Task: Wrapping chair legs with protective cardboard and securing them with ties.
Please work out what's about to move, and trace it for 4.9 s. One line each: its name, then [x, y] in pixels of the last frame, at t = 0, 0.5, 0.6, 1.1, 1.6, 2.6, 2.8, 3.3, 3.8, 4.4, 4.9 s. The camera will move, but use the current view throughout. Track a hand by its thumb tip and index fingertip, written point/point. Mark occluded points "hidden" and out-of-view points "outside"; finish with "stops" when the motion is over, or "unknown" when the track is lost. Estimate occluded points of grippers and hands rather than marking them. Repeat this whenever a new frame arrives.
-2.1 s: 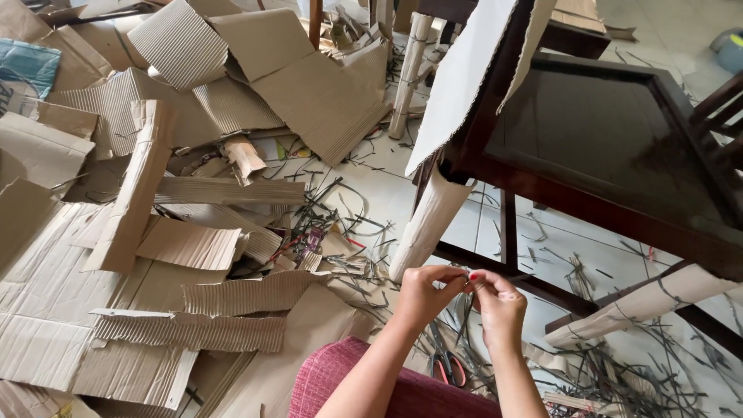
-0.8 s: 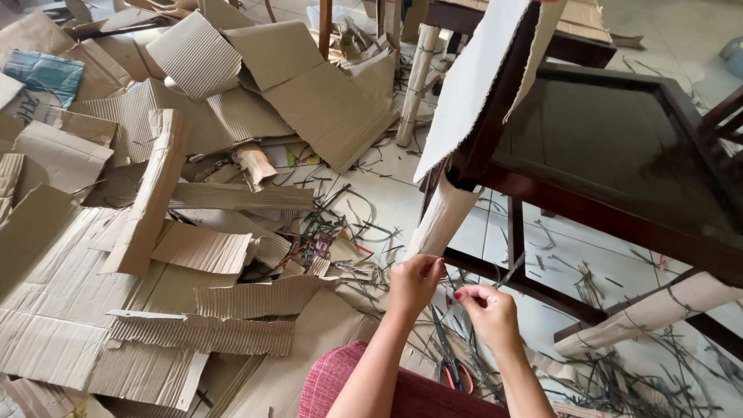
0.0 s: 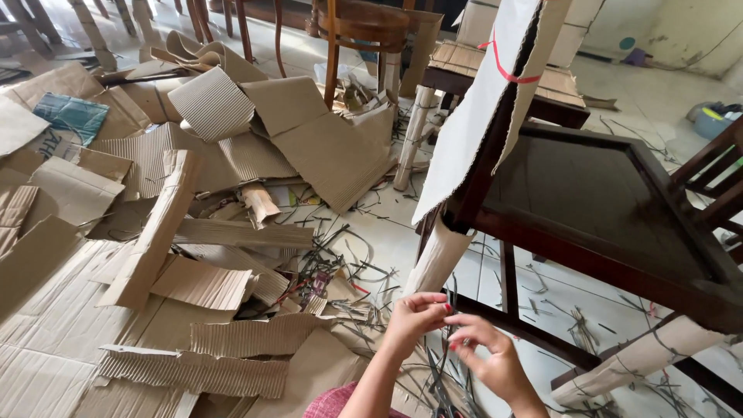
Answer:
thin black tie strip: [450, 311] [459, 312] [456, 316] [446, 321] [489, 321] [484, 329] [486, 319] [490, 277] [477, 269] [460, 266] [455, 260]
left hand: [443, 308]/[445, 298] [434, 294]/[437, 292] [432, 292]/[434, 291] [441, 297]/[436, 283] [484, 329]/[498, 320] [451, 311]/[454, 305] [426, 296]/[429, 292] [391, 285]/[400, 278] [384, 271]/[391, 266] [403, 251]/[402, 238] [407, 281]/[402, 268]
right hand: [453, 349]/[450, 344] [468, 327]/[464, 321] [482, 322]/[478, 316] [454, 332]/[446, 326] [494, 302]/[490, 298] [513, 354]/[514, 344] [537, 342]/[539, 335] [522, 306]/[520, 300] [499, 289]/[492, 290] [467, 267]/[461, 268] [469, 282]/[465, 277]

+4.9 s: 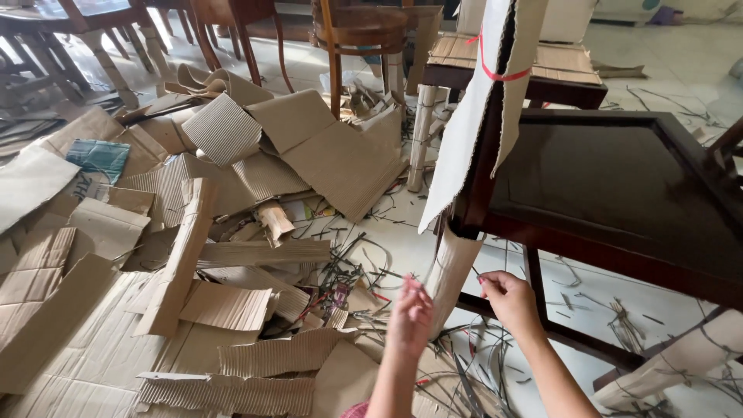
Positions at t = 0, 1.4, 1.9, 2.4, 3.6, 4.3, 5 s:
left hand: [416, 289]/[410, 275] [455, 279]/[463, 266] [461, 279]/[466, 273] [450, 263]/[452, 260] [449, 263]/[445, 270] [453, 282]/[453, 285] [470, 281]/[479, 269]
right hand: [481, 284]/[477, 279] [472, 298]/[472, 292] [473, 290]/[470, 284] [461, 275]/[459, 275] [475, 265]/[478, 265] [488, 275]/[492, 276] [483, 289]/[484, 282]

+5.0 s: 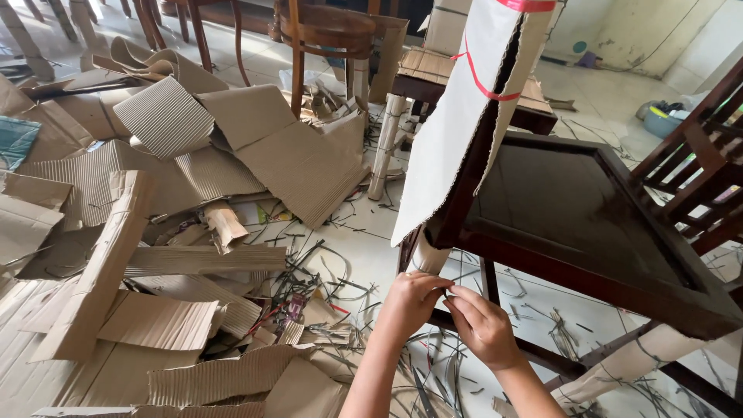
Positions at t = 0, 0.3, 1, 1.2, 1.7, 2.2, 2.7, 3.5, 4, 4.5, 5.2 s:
scissors with black and orange handles: [424, 397] [424, 397] [424, 397] [424, 397] [424, 397] [424, 397] [424, 397] [459, 368] [475, 355] [476, 333] [467, 329]
thin black tie strip: [443, 286] [439, 278] [431, 281] [428, 280] [424, 274] [426, 263] [429, 282] [423, 277] [426, 275] [423, 276] [428, 275]
left hand: [440, 294]/[449, 283] [436, 287]/[433, 268] [425, 294]/[404, 242] [422, 291]/[423, 284] [391, 271]/[398, 276] [423, 299]/[418, 303] [428, 317]/[427, 310] [409, 307]/[421, 294] [414, 306]/[421, 292] [411, 308]/[425, 291] [402, 321]/[426, 302]
right hand: [451, 302]/[453, 296] [448, 296]/[450, 284] [449, 299]/[436, 291] [438, 303]/[434, 296] [463, 277]/[463, 279] [452, 298]/[450, 296] [452, 346]/[444, 342] [445, 406]/[446, 405] [494, 366]/[472, 369] [499, 333]/[483, 350] [495, 331]/[486, 355]

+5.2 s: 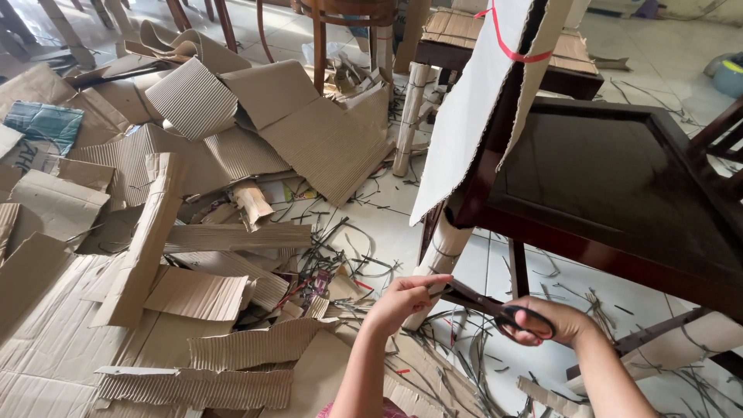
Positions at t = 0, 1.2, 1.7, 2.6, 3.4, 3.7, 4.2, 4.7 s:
scissors with black and orange handles: [490, 307] [432, 392] stops
thin black tie strip: hidden [473, 375] [480, 332] [478, 313] [474, 307] [478, 310] stops
left hand: [424, 297]/[449, 280] [426, 335]/[428, 335] [452, 335]/[460, 333] [463, 335]/[471, 312] [473, 311]/[475, 300] [473, 316]/[478, 299] [475, 312]/[475, 280] [476, 313]/[478, 289]
right hand: [521, 309]/[511, 334] [472, 370]/[468, 357] [499, 351]/[498, 339] [477, 321]/[481, 315] [468, 332]/[474, 334] [472, 326]/[477, 328] [481, 316]/[481, 308] [486, 310]/[486, 308]

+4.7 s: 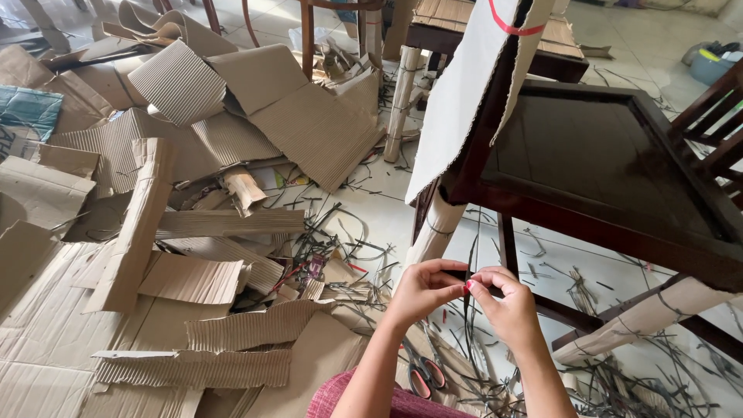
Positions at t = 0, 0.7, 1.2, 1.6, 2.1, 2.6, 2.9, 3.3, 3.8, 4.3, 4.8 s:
thin black tie strip: [467, 288] [469, 273] [469, 269] [474, 278] [474, 276] [469, 274] [500, 258] [503, 274] [454, 277] [478, 251] [445, 246]
left hand: [463, 290]/[465, 267] [456, 275]/[451, 254] [464, 269]/[446, 250] [472, 282]/[470, 274] [471, 280]/[470, 277] [438, 257]/[443, 257] [427, 260]/[426, 265] [397, 302]/[398, 304] [435, 266]/[435, 267] [402, 251]/[401, 243] [404, 247]/[407, 232]
right hand: [473, 288]/[472, 286] [477, 281]/[480, 276] [475, 276]/[475, 275] [473, 286]/[475, 282] [476, 278]/[476, 277] [488, 288]/[479, 279] [503, 272]/[503, 267] [510, 284]/[510, 278] [476, 292]/[472, 286] [503, 271]/[504, 262] [447, 243]/[446, 241]

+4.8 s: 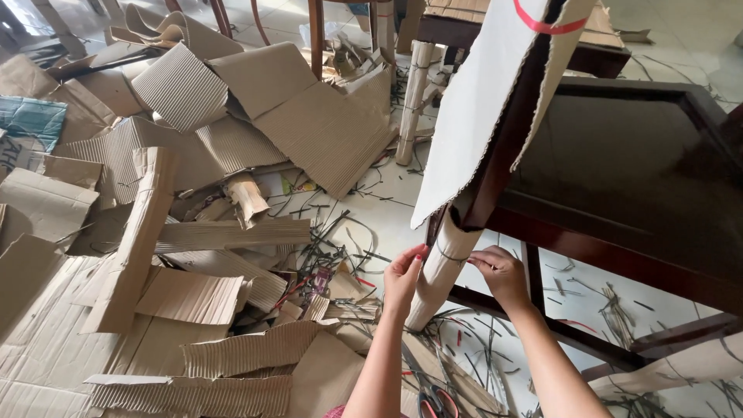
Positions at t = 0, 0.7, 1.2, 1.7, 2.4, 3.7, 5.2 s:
thin black tie strip: [464, 260] [455, 290] [449, 286] [444, 285] [443, 282] [455, 280] [455, 283]
left hand: [419, 261]/[422, 244] [447, 291]/[429, 248] [449, 291]/[432, 240] [439, 295]/[414, 239] [439, 279]/[426, 270] [446, 279]/[448, 283] [451, 287]/[447, 276]
right hand: [467, 256]/[465, 254] [461, 294]/[460, 292] [450, 297]/[453, 297] [447, 287]/[448, 286] [447, 287]/[447, 287] [462, 289]/[460, 285] [460, 292]/[459, 291]

